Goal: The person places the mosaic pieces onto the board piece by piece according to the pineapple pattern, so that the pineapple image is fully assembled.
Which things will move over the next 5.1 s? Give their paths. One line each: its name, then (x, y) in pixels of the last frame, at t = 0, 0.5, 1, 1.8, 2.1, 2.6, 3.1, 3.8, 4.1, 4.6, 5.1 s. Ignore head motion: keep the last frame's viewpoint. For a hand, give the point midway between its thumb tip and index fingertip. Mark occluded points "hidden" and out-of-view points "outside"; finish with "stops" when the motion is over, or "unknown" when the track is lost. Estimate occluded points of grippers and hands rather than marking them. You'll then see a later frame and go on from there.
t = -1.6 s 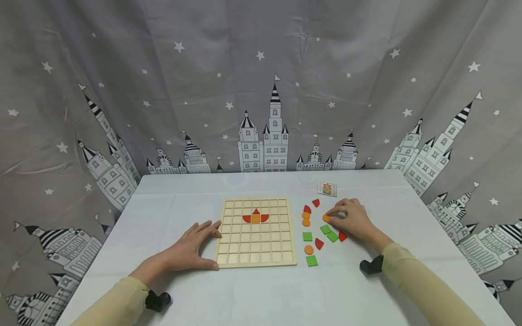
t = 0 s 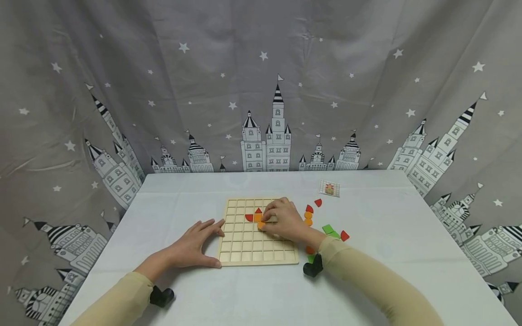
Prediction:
red quarter-circle mosaic piece: (345, 235) (345, 235) (345, 235) (345, 235) (345, 235) (344, 234) (344, 228) (347, 228) (345, 226) stops
right hand: (252, 225) (250, 225) (251, 225) (292, 212) (310, 218) (332, 234) (335, 229) (334, 227) stops

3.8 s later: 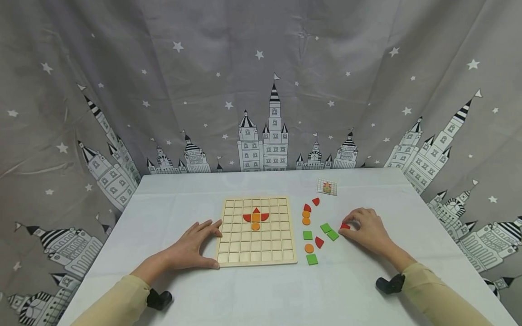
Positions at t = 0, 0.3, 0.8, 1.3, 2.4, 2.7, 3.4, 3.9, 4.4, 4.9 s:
red quarter-circle mosaic piece: (345, 226) (343, 225) (344, 224) (343, 222) (269, 223) (266, 225) stops
right hand: (332, 226) (332, 224) (333, 224) (331, 223) (258, 223) (253, 224) (258, 224) (257, 225) (284, 204) (306, 204)

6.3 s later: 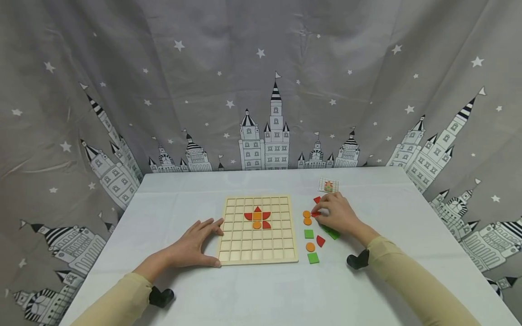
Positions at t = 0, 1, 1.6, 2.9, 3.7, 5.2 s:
red quarter-circle mosaic piece: (316, 214) (317, 215) (311, 210) (248, 225) stops
right hand: (305, 214) (309, 215) (303, 211) (242, 224) (248, 218) (322, 222)

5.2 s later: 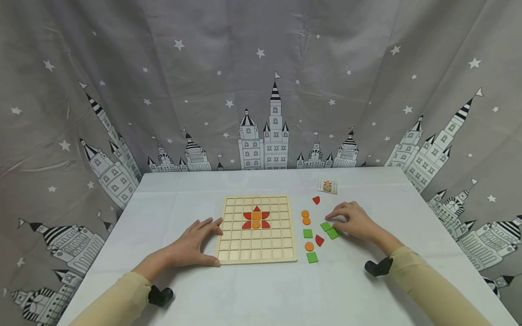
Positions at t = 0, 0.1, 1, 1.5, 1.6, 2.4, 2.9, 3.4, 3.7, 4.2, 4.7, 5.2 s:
green square mosaic piece: (326, 226) (326, 226) (325, 226) (325, 223) (325, 223) (325, 223) (326, 222) (326, 222) (323, 220) (297, 220) (270, 229) (257, 233)
right hand: (320, 221) (321, 222) (319, 225) (319, 223) (319, 223) (319, 223) (319, 223) (319, 223) (316, 220) (291, 220) (264, 228) (251, 233)

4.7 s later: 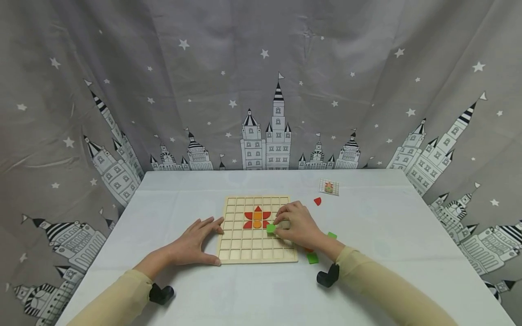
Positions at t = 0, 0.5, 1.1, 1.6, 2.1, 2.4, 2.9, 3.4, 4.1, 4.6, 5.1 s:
green square mosaic piece: (272, 229) (258, 233) stops
orange round mosaic piece: (306, 215) (306, 215) (306, 215) (306, 215) (306, 215) (306, 215) (309, 216) (325, 218) (326, 218) (325, 218) (320, 218)
right hand: (265, 228) (252, 233) (251, 233) (265, 223) (297, 212) (299, 212) (299, 215) (315, 218) (317, 218) (316, 218) (311, 218)

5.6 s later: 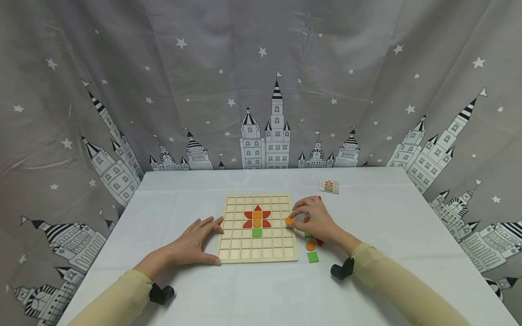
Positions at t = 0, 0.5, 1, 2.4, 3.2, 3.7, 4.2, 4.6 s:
orange round mosaic piece: (290, 221) (269, 231) stops
right hand: (280, 222) (260, 231) (259, 232) (299, 216) (298, 220) (298, 221) (297, 220) (292, 220)

